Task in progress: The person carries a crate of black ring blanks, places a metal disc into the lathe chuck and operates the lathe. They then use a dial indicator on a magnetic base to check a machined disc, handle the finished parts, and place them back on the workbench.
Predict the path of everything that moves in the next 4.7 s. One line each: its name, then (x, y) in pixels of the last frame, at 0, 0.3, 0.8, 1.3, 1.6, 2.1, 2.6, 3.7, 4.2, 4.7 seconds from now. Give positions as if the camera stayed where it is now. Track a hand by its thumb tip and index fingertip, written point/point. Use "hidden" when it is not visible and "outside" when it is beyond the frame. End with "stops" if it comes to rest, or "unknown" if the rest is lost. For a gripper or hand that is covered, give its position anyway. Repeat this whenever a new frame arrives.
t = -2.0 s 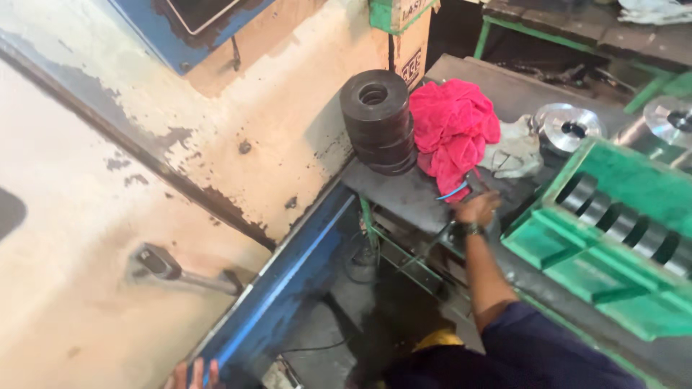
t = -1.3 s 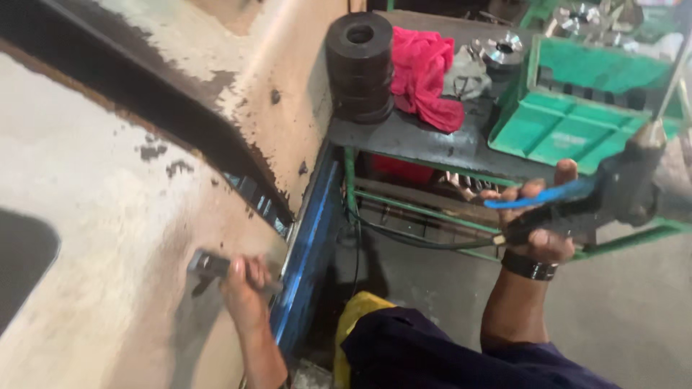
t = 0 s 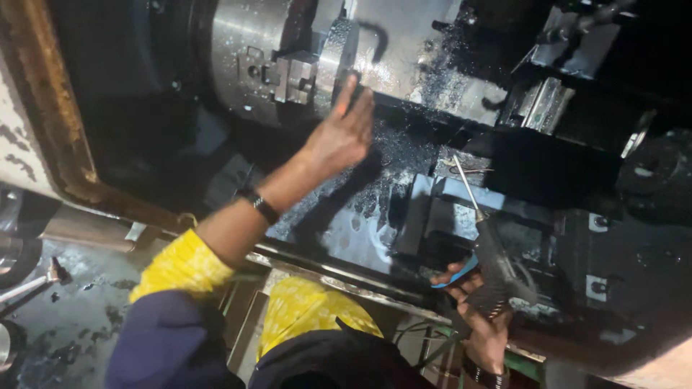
black air blow gun with blue trigger: (497, 270) (483, 274) (476, 356) outside outside outside outside (470, 137) (345, 234) (319, 274)
shiny machined steel disc with bore: (337, 59) (337, 58) (377, 171) (292, 289) (280, 309) (275, 333) (187, 365) hidden hidden (66, 370)
left hand: (360, 139)/(369, 113) (330, 119)/(340, 91) (401, 140)/(406, 157) (320, 308)/(310, 276) (284, 335)/(284, 299) (287, 292)/(286, 292) (210, 304)/(223, 309) unknown
right hand: (460, 304)/(463, 266) (452, 315)/(452, 277) (460, 371)/(471, 339) outside outside outside outside/(332, 372) (450, 156)/(456, 143) (317, 264)/(313, 245) (328, 296)/(333, 276)

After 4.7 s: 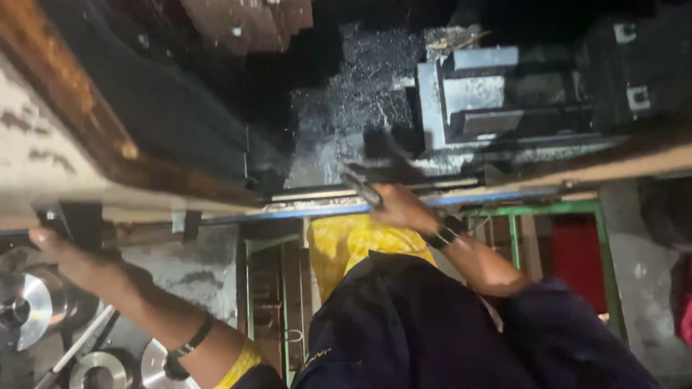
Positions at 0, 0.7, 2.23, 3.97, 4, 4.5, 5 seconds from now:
black air blow gun with blue trigger: (363, 189) (421, 159) outside stops
cream sliding lathe door with handle: (59, 173) (59, 173) (59, 173) (59, 173) (59, 173) (94, 89) outside
black ring blank: hidden outside (506, 331) outside outside outside hidden
left hand: (38, 240)/(43, 210) (308, 244)/(309, 238) (458, 276)/(470, 269) (46, 267)/(22, 251) (46, 267)/(22, 251) (160, 228)/(171, 200) (370, 162)/(379, 181)
right hand: (374, 212)/(370, 193) (413, 204)/(419, 139) (561, 385)/(629, 340) (316, 29)/outside (317, 22)/outside (536, 3)/outside outside

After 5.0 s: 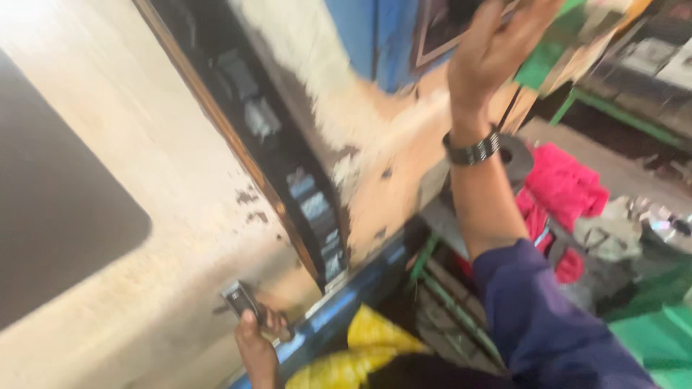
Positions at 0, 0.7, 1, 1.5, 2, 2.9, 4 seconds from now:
cream sliding lathe door with handle: (135, 205) outside stops
left hand: (245, 314)/(269, 324) (296, 317)/(282, 312) outside outside outside outside outside
right hand: (504, 6)/outside (361, 312)/(350, 320) (320, 373)/(307, 383) outside outside outside outside

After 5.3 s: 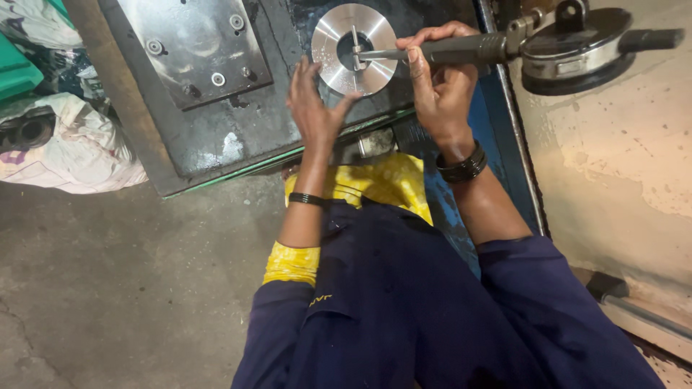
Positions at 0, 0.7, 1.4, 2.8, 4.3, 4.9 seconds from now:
shiny machined steel disc with bore: (355, 50) (355, 50) (355, 50) (355, 50) (351, 58) (348, 37)
long dial bore gauge: (481, 49) (451, 49) (416, 21) outside outside outside
left hand: (362, 95)/(314, 60) (370, 101)/(329, 55) (370, 100)/(352, 58) (366, 104)/(350, 62) (375, 122)/(365, 79) (328, 38)/(332, 77)
right hand: (413, 50)/(433, 34) (392, 54)/(409, 38) (379, 34)/(385, 28) (369, 14)/outside outside outside

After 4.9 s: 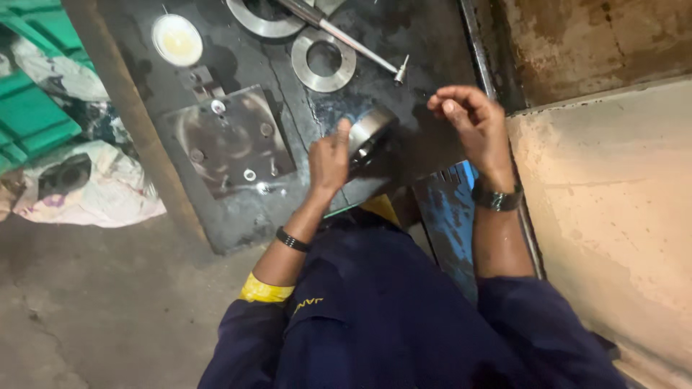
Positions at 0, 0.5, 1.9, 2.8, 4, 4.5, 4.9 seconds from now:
shiny machined steel disc with bore: (368, 138) (379, 163) (373, 200) (363, 201) (343, 205) (353, 216) (339, 226)
left hand: (348, 125)/(350, 149) (344, 159)/(358, 161) (337, 203)/(344, 199) (323, 213)/(330, 207) (303, 218)/(318, 212) (320, 232)/(337, 226) (308, 230)/(324, 210)
right hand: (448, 101)/(442, 90) (401, 135)/(404, 116) (380, 187)/(376, 156) (345, 208)/(373, 156) (353, 213)/(337, 171) (360, 202)/(356, 196) (405, 186)/(397, 86)

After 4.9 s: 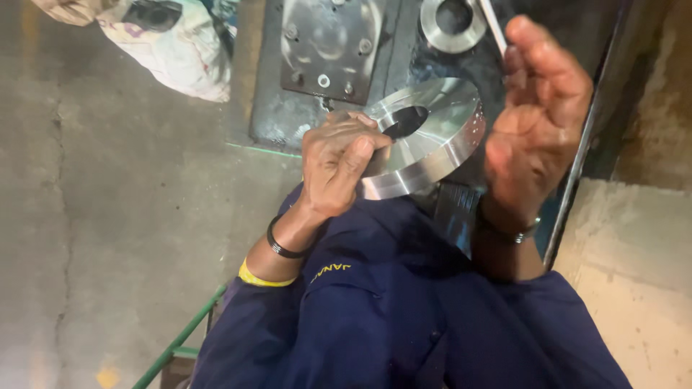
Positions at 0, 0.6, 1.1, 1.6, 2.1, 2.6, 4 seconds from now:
shiny machined steel disc with bore: (416, 135) (295, 106) (293, 107) (298, 124) (305, 136) (300, 131) (305, 130)
left hand: (367, 142)/(384, 143) (247, 134)/(276, 127) (251, 140)/(281, 131) (251, 154)/(282, 141) (239, 176)/(276, 161) (261, 154)/(281, 141) (261, 138)/(293, 129)
right hand: (493, 146)/(544, 47) (299, 175)/(363, 30) (285, 163)/(336, 26) (337, 99)/outside (363, 65)/(358, 10) (217, 186)/(220, 38) (276, 10)/outside

